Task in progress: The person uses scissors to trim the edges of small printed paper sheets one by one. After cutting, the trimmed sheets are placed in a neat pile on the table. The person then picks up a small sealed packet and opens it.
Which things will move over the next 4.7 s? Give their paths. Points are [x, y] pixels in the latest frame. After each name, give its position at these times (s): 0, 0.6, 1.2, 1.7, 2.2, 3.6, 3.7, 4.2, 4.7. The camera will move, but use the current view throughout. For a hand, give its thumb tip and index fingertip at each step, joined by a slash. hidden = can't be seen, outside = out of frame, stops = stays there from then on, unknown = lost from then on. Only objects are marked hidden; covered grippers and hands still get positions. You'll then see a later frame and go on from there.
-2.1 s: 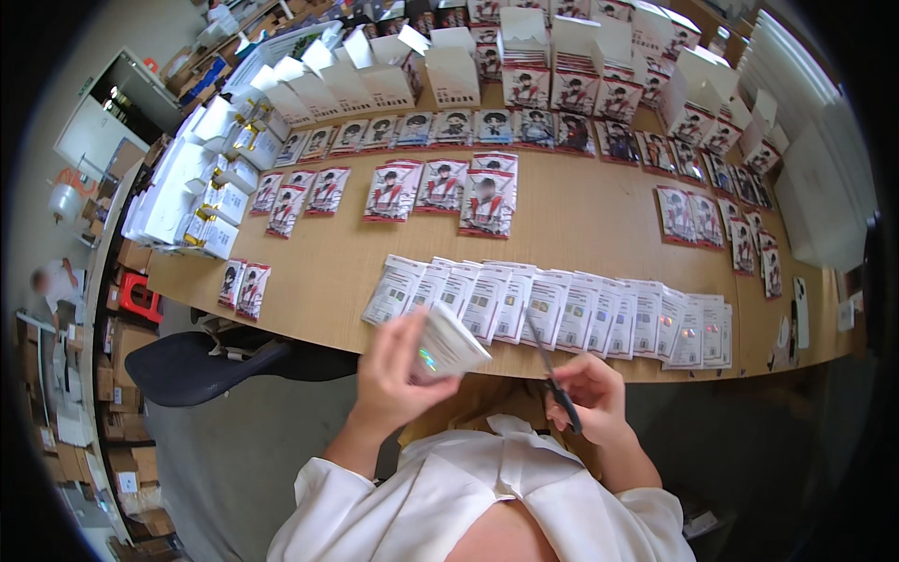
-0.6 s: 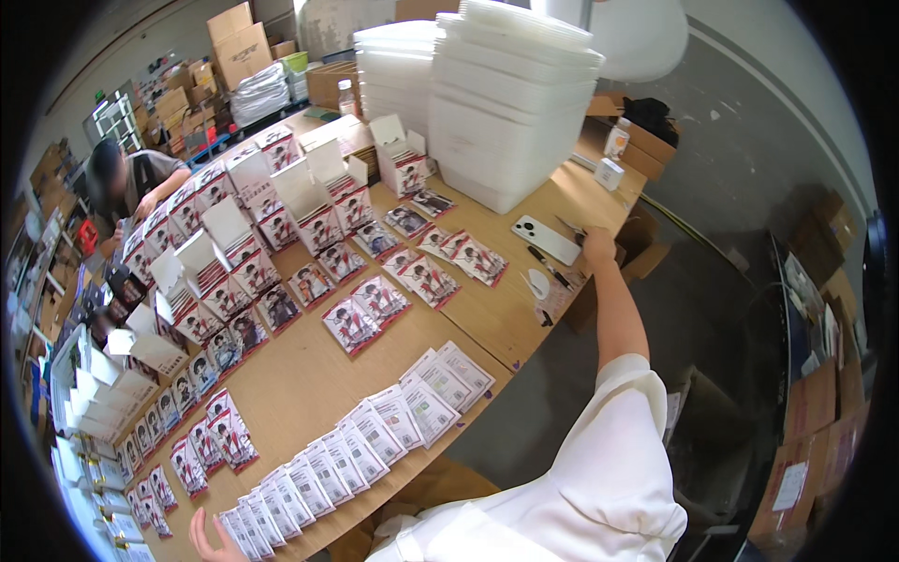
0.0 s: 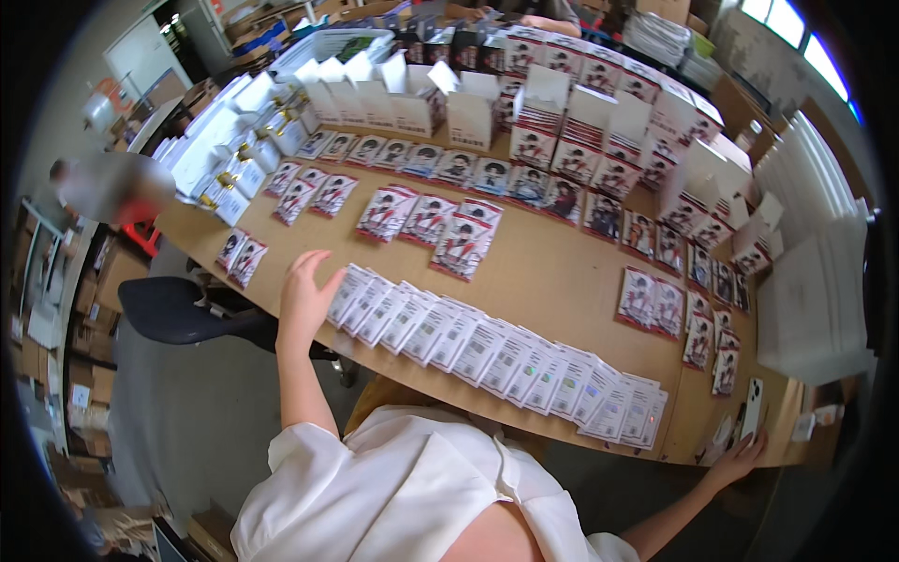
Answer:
red and white card packet: [344, 294] [352, 288] [453, 266] [473, 227] [455, 214] [465, 206] [465, 205] [460, 177] [417, 183]
left hand: [343, 276]/[327, 255] [362, 296]/[347, 273] [428, 299]/[450, 263] [462, 251]/[471, 191] [457, 240]/[464, 173] [468, 236]/[468, 171] [467, 229]/[464, 169] [416, 168]/[450, 156] [382, 148]/[427, 140]
right hand: [754, 434]/[764, 424] [611, 358]/[618, 339] [487, 285]/[486, 275] [496, 238]/[506, 238] [489, 231]/[492, 217] [496, 229]/[489, 209] [491, 231]/[484, 211] [487, 223]/[491, 214] [433, 272]/[413, 259]

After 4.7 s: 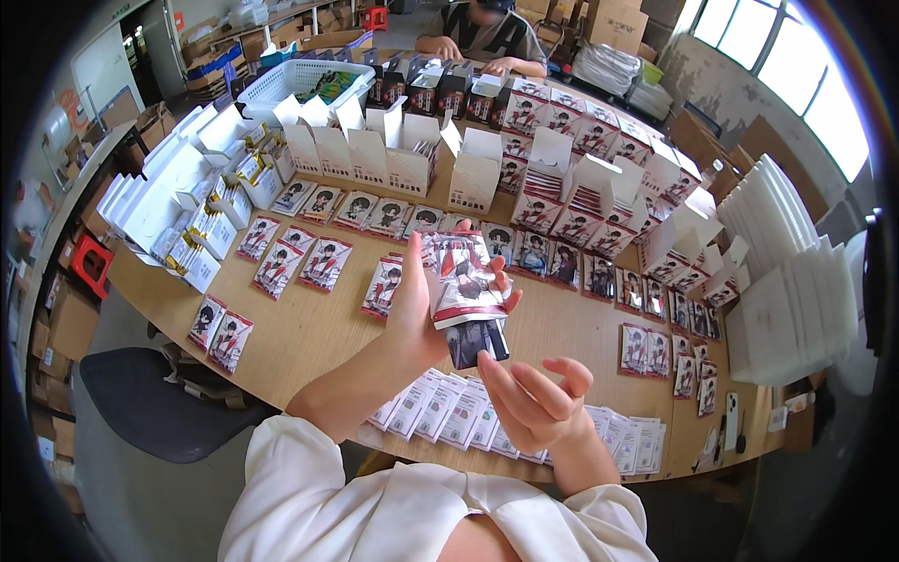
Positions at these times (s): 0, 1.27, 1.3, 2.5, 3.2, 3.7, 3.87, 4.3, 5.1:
red and white card packet: [462, 278] [440, 269] [436, 265] [453, 282] [495, 332] [504, 383] [505, 393] [598, 336] [601, 336]
left hand: [417, 234]/[471, 228] [407, 225]/[462, 219] [404, 223]/[459, 216] [429, 251]/[473, 248] [467, 289]/[515, 305] [518, 337]/[543, 349] [535, 364]/[553, 375] [477, 284]/[500, 309] [407, 223]/[433, 237]
right hand: [509, 384]/[489, 374] [482, 388]/[457, 369] [479, 387]/[454, 367] [510, 403]/[490, 347] [517, 374]/[519, 341] [524, 416]/[515, 351] [521, 421]/[518, 353] [587, 338]/[617, 331] [414, 433]/[414, 378]

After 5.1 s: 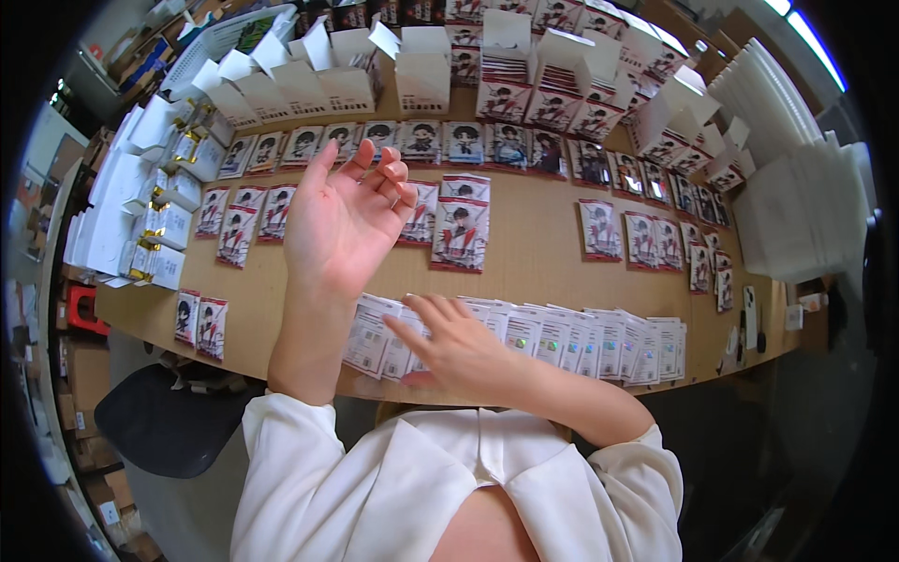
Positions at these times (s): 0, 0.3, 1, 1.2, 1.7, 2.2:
red and white card packet: [369, 334] [372, 338] [549, 268] [559, 269] [582, 282] [587, 276]
left hand: [335, 143]/[369, 149] [305, 141]/[333, 145] [524, 298]/[537, 217] [526, 292]/[547, 223] [526, 295]/[554, 231] [526, 272]/[550, 223]
right hand: [411, 378]/[396, 316] [373, 350]/[365, 295] [535, 287]/[546, 273] [552, 286]/[552, 269] [577, 279]/[578, 263] [557, 295]/[560, 279]

